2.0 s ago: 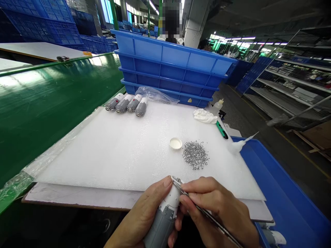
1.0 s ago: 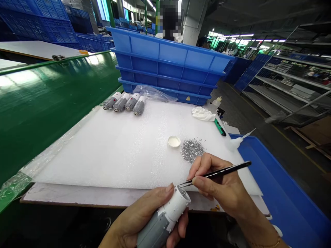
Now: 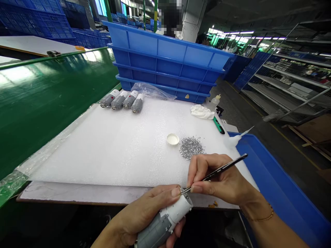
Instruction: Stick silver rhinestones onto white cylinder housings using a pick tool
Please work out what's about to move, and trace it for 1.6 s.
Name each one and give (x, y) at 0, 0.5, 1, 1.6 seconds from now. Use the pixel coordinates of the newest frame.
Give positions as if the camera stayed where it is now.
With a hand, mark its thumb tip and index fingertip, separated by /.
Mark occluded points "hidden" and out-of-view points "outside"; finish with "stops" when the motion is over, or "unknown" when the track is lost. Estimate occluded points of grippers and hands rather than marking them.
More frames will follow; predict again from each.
white and gray cylinder housing: (165, 222) (163, 188) (176, 209) (179, 213)
black tweezers pick tool: (216, 173) (235, 176) (238, 210) (222, 217)
left hand: (179, 186)/(184, 212) (177, 177)/(168, 183) (175, 174)/(189, 207) (179, 179)/(190, 217)
right hand: (189, 188)/(201, 190) (211, 176)/(216, 181) (209, 197)/(219, 201) (198, 203)/(202, 208)

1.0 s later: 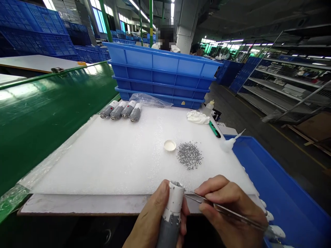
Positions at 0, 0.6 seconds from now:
black tweezers pick tool: (228, 211) (214, 220)
left hand: (171, 180)/(185, 212) (175, 185)/(187, 222)
right hand: (202, 201)/(209, 204) (192, 208)/(194, 211)

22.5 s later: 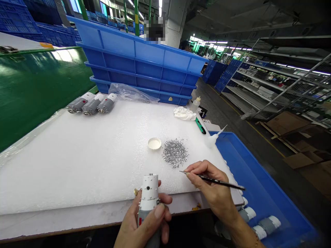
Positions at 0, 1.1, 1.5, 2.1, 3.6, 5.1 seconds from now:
white and gray cylinder housing: (149, 209) (146, 202) (144, 204) (143, 211) (133, 217) (137, 202)
black tweezers pick tool: (213, 180) (205, 212) (201, 213) (186, 145) (186, 153) (191, 208)
left hand: (165, 198)/(158, 182) (157, 187)/(148, 174) (154, 189)/(148, 177) (138, 183)/(161, 192) (137, 190)/(144, 190) (145, 191)/(141, 193)
right hand: (189, 173)/(192, 178) (167, 198)/(171, 204) (164, 198)/(167, 204) (161, 147)/(169, 152) (156, 152)/(167, 157) (161, 189)/(165, 202)

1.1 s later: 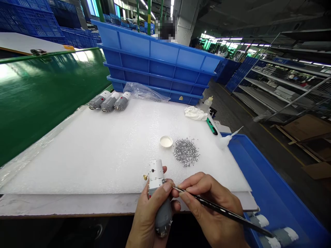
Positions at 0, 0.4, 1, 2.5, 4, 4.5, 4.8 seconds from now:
white and gray cylinder housing: (160, 196) (158, 197) (159, 203) (150, 208) (154, 194) (149, 193) (148, 191)
black tweezers pick tool: (222, 211) (218, 211) (200, 144) (202, 152) (209, 205) (204, 215) (202, 219)
left hand: (171, 182)/(161, 170) (168, 184)/(160, 172) (155, 177)/(175, 187) (153, 183)/(159, 184) (162, 185)/(156, 186) (158, 183)/(147, 186) (156, 182)/(148, 186)
right hand: (183, 193)/(188, 199) (180, 193)/(183, 199) (175, 144)/(182, 150) (172, 148)/(182, 155) (177, 184)/(183, 196) (174, 188)/(179, 202) (173, 187)/(178, 204)

